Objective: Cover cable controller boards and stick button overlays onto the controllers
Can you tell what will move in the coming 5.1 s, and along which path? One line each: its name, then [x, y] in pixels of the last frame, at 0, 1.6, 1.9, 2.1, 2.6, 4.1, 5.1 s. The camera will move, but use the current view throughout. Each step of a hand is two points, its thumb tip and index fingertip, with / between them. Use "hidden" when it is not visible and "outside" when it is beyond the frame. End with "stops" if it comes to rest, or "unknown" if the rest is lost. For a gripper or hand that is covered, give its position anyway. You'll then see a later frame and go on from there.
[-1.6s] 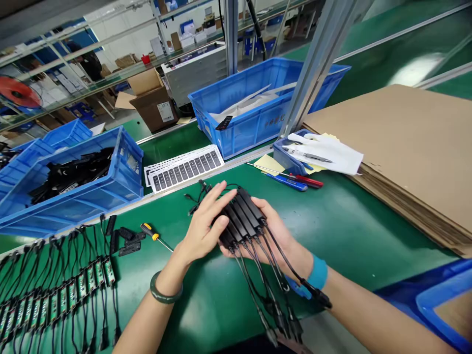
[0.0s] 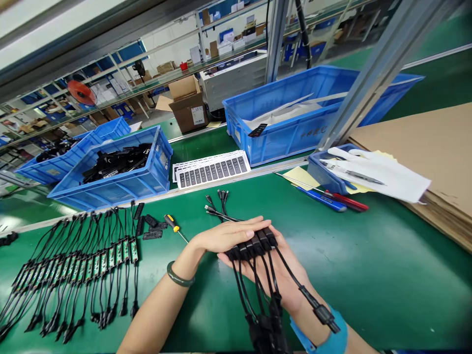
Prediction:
bundle of black cable controllers: [251, 243] [287, 292] [286, 294] [344, 334] hidden hidden hidden
left hand: [257, 235]/[274, 223] [291, 319]/[286, 284] [265, 308]/[277, 259] [247, 219]/[265, 226] outside [146, 257]/[149, 241] [117, 180]/[117, 179]

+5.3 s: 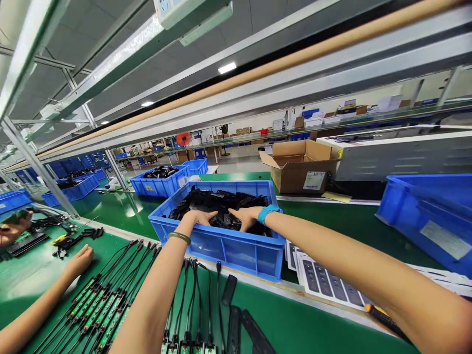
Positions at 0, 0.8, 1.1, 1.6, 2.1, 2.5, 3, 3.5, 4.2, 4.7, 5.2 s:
handful of black plastic covers: hidden [222, 221] [220, 216] [225, 196] [257, 306] [252, 302] [260, 317] stops
left hand: [216, 229]/[217, 222] [217, 234]/[225, 217] [217, 230]/[222, 208] [227, 213]/[223, 183] [253, 320]/[253, 279] [245, 320]/[243, 265] outside outside unknown
right hand: [241, 243]/[227, 214] [229, 234]/[223, 223] [228, 227]/[219, 212] [238, 208]/[226, 183] [280, 322]/[251, 281] [271, 351]/[252, 283] outside outside unknown

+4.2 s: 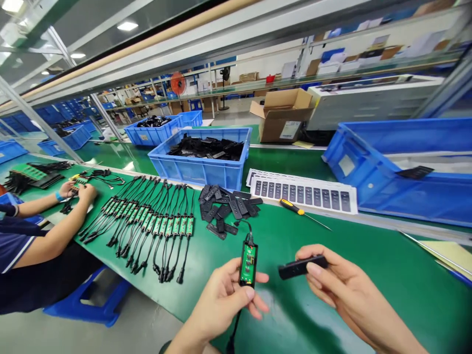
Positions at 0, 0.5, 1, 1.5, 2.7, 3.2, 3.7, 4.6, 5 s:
cable controller with green board: [249, 265] [270, 284] [264, 282] [263, 287] [261, 292] stops
cable controller with green board: [190, 226] [190, 226] [190, 226] [190, 226] [190, 226] [190, 231] [196, 245] [194, 255] [231, 269]
black plastic controller cover: [302, 266] [275, 289] [267, 286] [263, 288] [261, 292] stops
black plastic controller cover: hidden hidden hidden hidden hidden [223, 221] [208, 244] [196, 254] [231, 269]
left hand: [263, 292]/[262, 269] [300, 333]/[289, 298] [286, 313]/[281, 293] [272, 299]/[274, 307] [193, 232]/[186, 227] [193, 244]/[194, 239] [200, 251]/[200, 246] [198, 260]/[200, 255] [229, 283]/[227, 268]
right hand: [303, 257]/[294, 258] [282, 274]/[286, 274] [273, 273]/[279, 272] [268, 266]/[261, 276] [231, 209]/[232, 204] [223, 211]/[225, 213] [207, 233]/[211, 233] [193, 239]/[195, 246] [251, 195]/[253, 203]

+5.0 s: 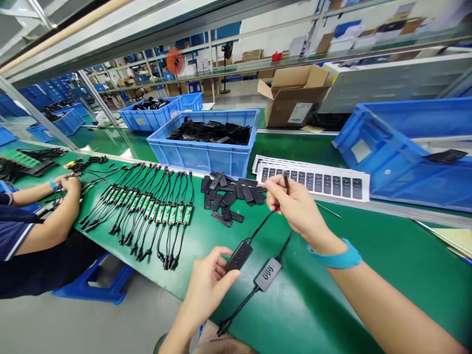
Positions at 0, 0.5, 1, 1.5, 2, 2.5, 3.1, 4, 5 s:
cable controller with green board: [239, 257] [257, 267] stops
cable controller with green board: [187, 214] [187, 214] [187, 214] [194, 228] [207, 238] [205, 242] [249, 250] [253, 256] [253, 256]
cable controller with green board: [180, 214] [180, 214] [180, 214] [180, 214] [180, 214] [180, 214] [180, 214] [185, 222] [203, 237]
black plastic controller cover: [239, 257] [258, 266] stops
black plastic controller cover: hidden hidden hidden [222, 224] [210, 239] [205, 242] [249, 250] [253, 256] [253, 256]
black plastic controller cover: hidden hidden hidden hidden hidden hidden hidden [239, 216] [206, 237]
left hand: [237, 270]/[234, 255] [209, 231]/[205, 227] [187, 219]/[186, 217] [204, 236]/[200, 227] [222, 260]/[218, 239] [209, 250]/[213, 243] [246, 261]/[243, 250] [185, 229]/[182, 221] [217, 253]/[214, 236]
right hand: [264, 181]/[264, 189] [243, 214]/[242, 210] [230, 208]/[226, 204] [223, 214]/[222, 211] [211, 230]/[210, 224] [206, 226]/[206, 235] [276, 198]/[281, 202] [249, 221]/[238, 212] [207, 232]/[209, 223]

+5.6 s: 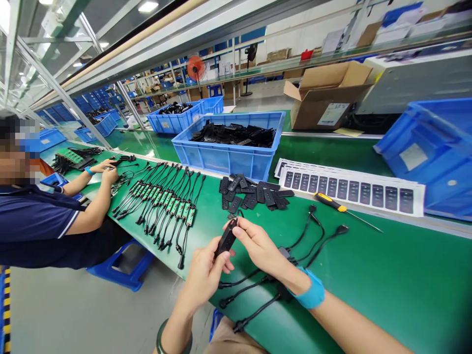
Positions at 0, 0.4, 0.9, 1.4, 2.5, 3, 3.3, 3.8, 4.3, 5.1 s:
cable controller with green board: [226, 239] [249, 238] [263, 252] stops
cable controller with green board: [190, 216] [190, 216] [190, 216] [197, 219] [220, 231] [223, 231] [251, 230] [256, 243] stops
cable controller with green board: [184, 211] [184, 211] [184, 211] [184, 211] [184, 211] [184, 211] [184, 211] [184, 211] [191, 215] [225, 233]
black plastic controller cover: [226, 239] [249, 238] [264, 251] stops
black plastic controller cover: hidden hidden hidden [236, 217] [222, 230] [223, 231] [251, 230] [256, 244] stops
black plastic controller cover: hidden hidden hidden hidden hidden hidden hidden hidden [272, 190] [229, 235]
left hand: [230, 251]/[234, 244] [247, 251]/[244, 238] [223, 231]/[221, 225] [201, 221]/[196, 219] [227, 239]/[230, 232] [223, 239]/[226, 228] [248, 239]/[248, 230] [211, 218]/[207, 210] [199, 218]/[194, 216] [240, 254]/[234, 232]
right hand: [232, 226]/[227, 232] [289, 191]/[290, 195] [268, 210]/[267, 208] [242, 219]/[231, 205] [225, 216]/[222, 214] [252, 188]/[245, 188] [289, 189]/[292, 194] [277, 204]/[277, 198] [283, 190]/[275, 184] [232, 219]/[233, 220]

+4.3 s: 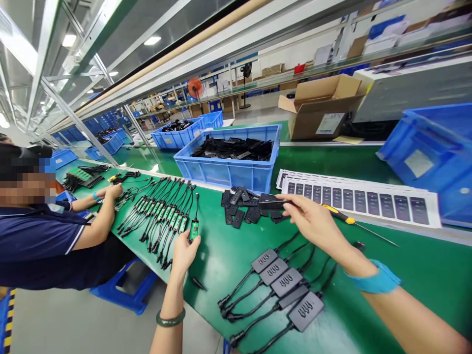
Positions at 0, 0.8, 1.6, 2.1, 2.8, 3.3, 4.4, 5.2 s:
cable controller with green board: [194, 231] [227, 252] [226, 251] [241, 253] [268, 257] [268, 257] hidden hidden
cable controller with green board: [183, 223] [183, 223] [183, 223] [183, 223] [183, 223] [184, 226] [228, 250] [268, 258]
black plastic controller cover: [273, 205] [232, 254] [227, 251] [241, 253] [268, 257] [268, 257] hidden hidden
black plastic controller cover: hidden hidden hidden hidden hidden [276, 201] [229, 250] [268, 258]
left hand: [203, 234]/[198, 232] [243, 276]/[236, 250] [233, 263]/[235, 254] [238, 264]/[239, 252] [225, 244]/[222, 240] [186, 231]/[182, 226] [237, 260]/[239, 246] [270, 286]/[271, 270]
right hand: [284, 205]/[276, 198] [234, 237]/[234, 237] [226, 236]/[224, 232] [279, 193]/[274, 197] [277, 211]/[279, 207] [274, 201]/[273, 198] [230, 233]/[226, 230] [313, 206]/[317, 211]

